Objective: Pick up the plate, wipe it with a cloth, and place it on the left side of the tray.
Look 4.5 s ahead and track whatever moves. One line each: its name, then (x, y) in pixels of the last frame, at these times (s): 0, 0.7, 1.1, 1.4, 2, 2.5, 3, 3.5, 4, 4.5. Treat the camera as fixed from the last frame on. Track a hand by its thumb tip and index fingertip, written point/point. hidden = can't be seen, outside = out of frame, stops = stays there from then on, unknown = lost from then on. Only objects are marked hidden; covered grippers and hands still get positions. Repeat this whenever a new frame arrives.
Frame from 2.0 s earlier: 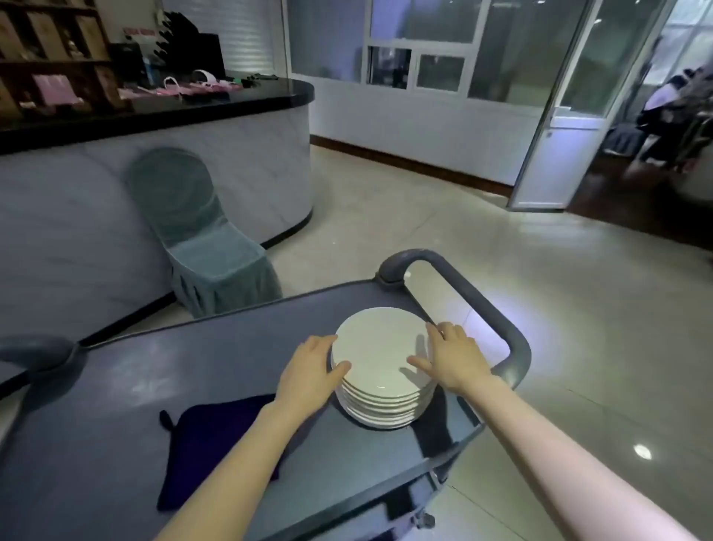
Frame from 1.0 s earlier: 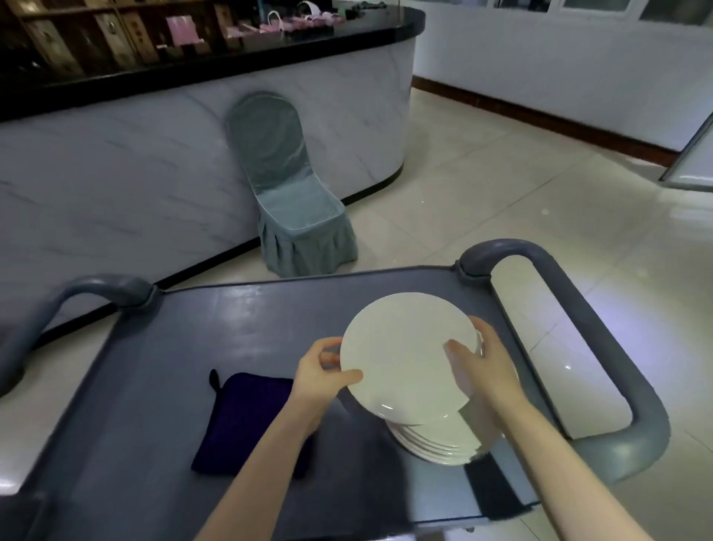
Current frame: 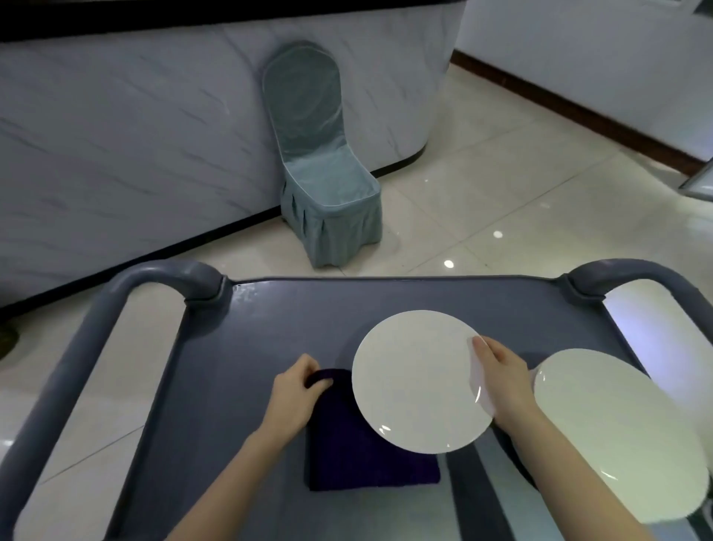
small round white plate: (423, 382) (408, 361) (413, 366) (400, 386) (411, 383) (400, 391) (425, 369) (445, 346) (433, 393) (458, 364)
purple and dark gray cloth: (362, 437) (335, 372) (369, 390) (356, 383) (361, 408) (354, 421) (364, 412) (360, 431) (381, 424) (383, 420)
left hand: (328, 380)/(315, 384) (415, 374)/(427, 374) (424, 418)/(449, 383) (402, 351)/(398, 309) (416, 346)/(410, 301) (437, 368)/(435, 321) (451, 395)/(456, 346) (426, 391)/(424, 339) (414, 325)/(397, 292) (382, 309)/(378, 328)
right hand: (474, 341)/(461, 347) (455, 322)/(441, 330) (463, 326)/(451, 337) (456, 332)/(444, 362) (471, 331)/(457, 362) (456, 344)/(438, 349) (485, 326)/(467, 341) (513, 315)/(492, 335) (460, 334)/(451, 337) (493, 295)/(485, 289)

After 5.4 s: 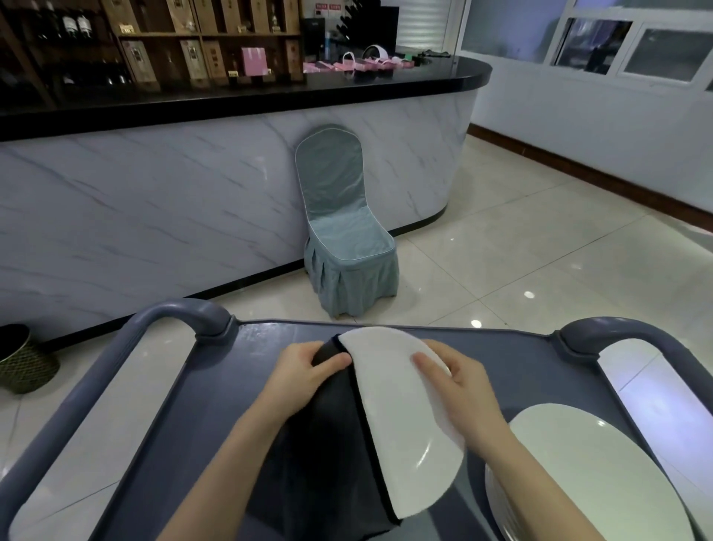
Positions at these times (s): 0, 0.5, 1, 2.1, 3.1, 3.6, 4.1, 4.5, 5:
small round white plate: (394, 422) (381, 377) (393, 451) (402, 461) (392, 401) (382, 398) (391, 430) (382, 400) (387, 395)
purple and dark gray cloth: (329, 448) (330, 456) (314, 449) (326, 459) (312, 454) (314, 452) (307, 449) (313, 448) (310, 442)
left hand: (348, 354)/(333, 371) (317, 359)/(325, 387) (370, 369)/(353, 385) (375, 385)/(355, 394) (323, 350)/(321, 378) (320, 351)/(319, 379) (362, 357)/(345, 372) (317, 359)/(314, 390) (328, 341)/(327, 362)
right hand: (415, 353)/(403, 344) (443, 352)/(432, 343) (382, 366)/(402, 387) (384, 373)/(404, 397) (426, 336)/(417, 350) (427, 342)/(425, 373) (383, 356)/(407, 376) (424, 342)/(424, 371) (427, 335)/(440, 373)

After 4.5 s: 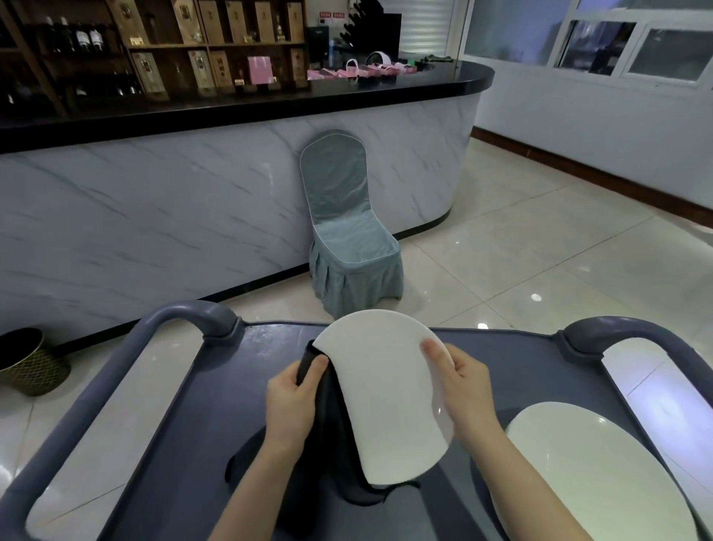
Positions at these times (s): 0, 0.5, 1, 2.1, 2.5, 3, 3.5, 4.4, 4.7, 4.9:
small round white plate: (384, 397) (389, 391) (402, 427) (381, 379) (370, 374) (362, 363) (398, 388) (411, 388) (416, 363) (419, 348)
purple and dark gray cloth: (316, 444) (314, 437) (314, 444) (328, 460) (303, 445) (322, 427) (311, 425) (314, 424) (306, 420) (326, 425)
left hand: (321, 357)/(318, 387) (331, 339)/(330, 360) (371, 355)/(357, 369) (325, 376)/(335, 397) (309, 346)/(318, 357) (323, 318)/(346, 335) (375, 330)/(368, 296) (380, 357)/(373, 311) (361, 359)/(348, 320) (405, 396)/(391, 345)
right hand: (425, 340)/(425, 369) (427, 333)/(440, 370) (386, 354)/(411, 372) (444, 344)/(434, 366) (388, 465)/(378, 389) (381, 390)/(363, 364) (405, 350)/(394, 377) (453, 338)/(431, 342) (466, 312)/(443, 324) (472, 310)/(448, 317)

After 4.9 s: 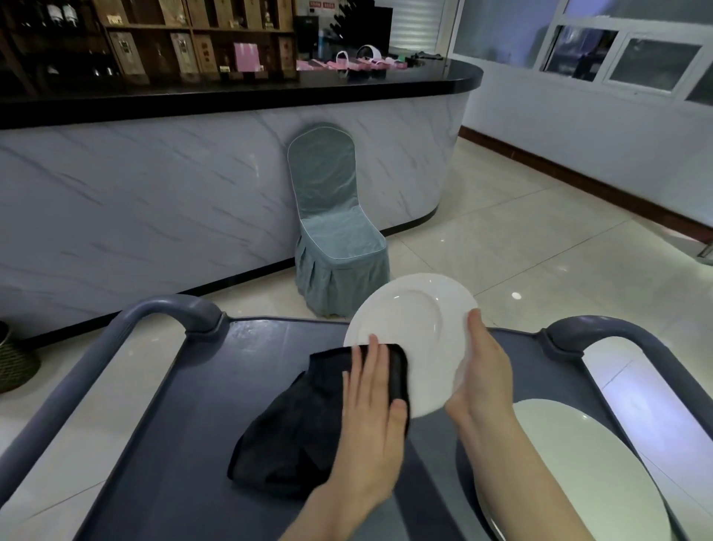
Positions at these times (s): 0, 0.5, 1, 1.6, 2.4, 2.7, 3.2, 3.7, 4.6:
small round white plate: (411, 346) (423, 359) (452, 400) (477, 394) (486, 412) (444, 376) (276, 391) (221, 423) (221, 433)
purple and dark gray cloth: (315, 424) (328, 426) (357, 432) (361, 434) (361, 444) (358, 461) stops
left hand: (397, 394)/(383, 343) (415, 400)/(412, 346) (442, 331)/(440, 297) (452, 374)/(450, 333) (477, 389)/(464, 345) (388, 370)/(399, 381) (232, 402)/(239, 392) (166, 456)/(166, 437) (348, 415)/(355, 406)
right hand: (465, 309)/(441, 315) (474, 325)/(452, 331) (486, 356)/(467, 379) (521, 356)/(501, 369) (521, 376)/(496, 380) (457, 357)/(442, 373) (292, 407)/(300, 368) (271, 422)/(265, 398) (420, 411)/(417, 395)

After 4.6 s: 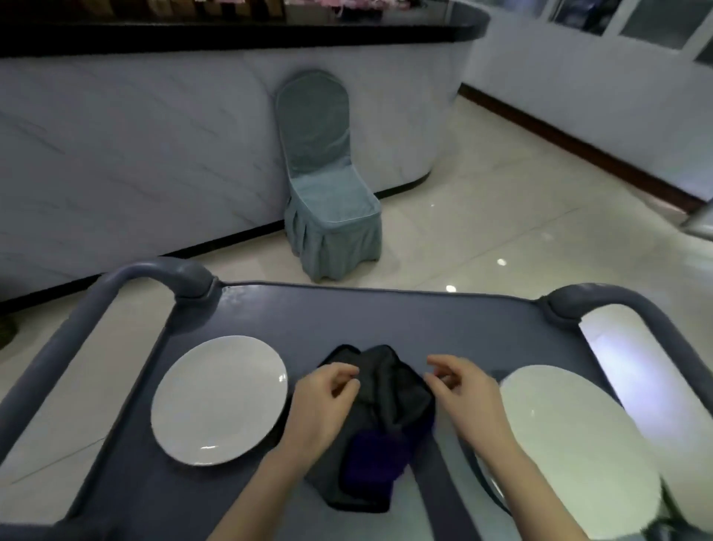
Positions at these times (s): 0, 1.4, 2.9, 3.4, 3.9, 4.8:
purple and dark gray cloth: (370, 426) (370, 426) (345, 389) (364, 382) (372, 403) (360, 405)
round white plate: (578, 451) (516, 419) (397, 396) (403, 386) (427, 373) (402, 396)
left hand: (354, 383)/(361, 373) (450, 408)/(476, 395) (405, 427)/(411, 374) (435, 400)/(446, 360) (443, 413)/(457, 390) (453, 375)/(441, 328)
right hand: (427, 379)/(424, 362) (604, 403)/(596, 396) (450, 367)/(438, 376) (459, 351)/(442, 367) (503, 338)/(493, 379) (482, 355)/(467, 397)

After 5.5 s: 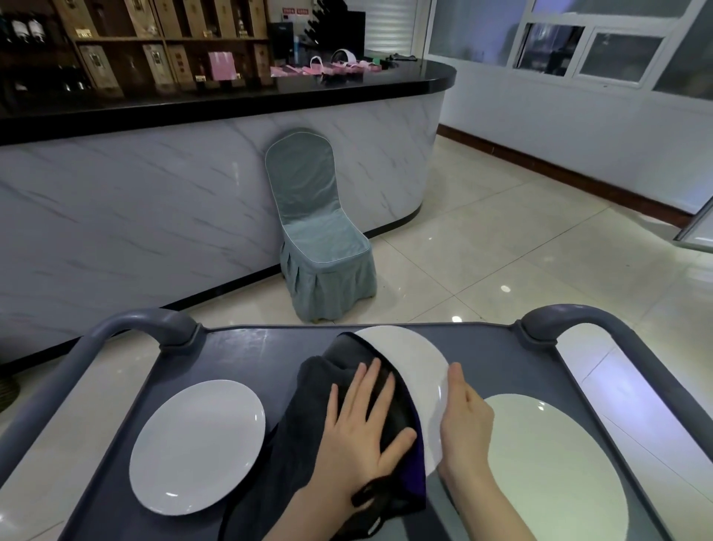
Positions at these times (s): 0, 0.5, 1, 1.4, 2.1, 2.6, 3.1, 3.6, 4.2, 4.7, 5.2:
purple and dark gray cloth: (325, 437) (327, 434) (329, 433) (333, 433) (344, 452) (329, 444) (328, 445) (324, 437) (328, 447) (322, 456) (306, 433)
round white plate: (387, 408) (378, 431) (368, 449) (403, 420) (410, 454) (414, 422) (403, 420) (395, 387) (407, 428) (405, 449) (374, 393)
left hand: (409, 430)/(394, 383) (401, 410)/(394, 362) (411, 423)/(410, 371) (411, 482)/(411, 421) (402, 390)/(394, 373) (368, 365)/(368, 356) (347, 368)/(352, 367) (332, 354)/(337, 353) (351, 363)/(359, 365) (354, 382)/(361, 384) (313, 356)/(319, 357)
right hand: (453, 367)/(452, 414) (443, 380)/(434, 426) (429, 394)/(404, 412) (468, 380)/(466, 424) (405, 377)/(389, 378) (440, 358)/(428, 362) (444, 360)/(431, 365) (458, 354)/(449, 383) (427, 348)/(443, 382) (406, 368)/(412, 398) (422, 357)/(413, 355)

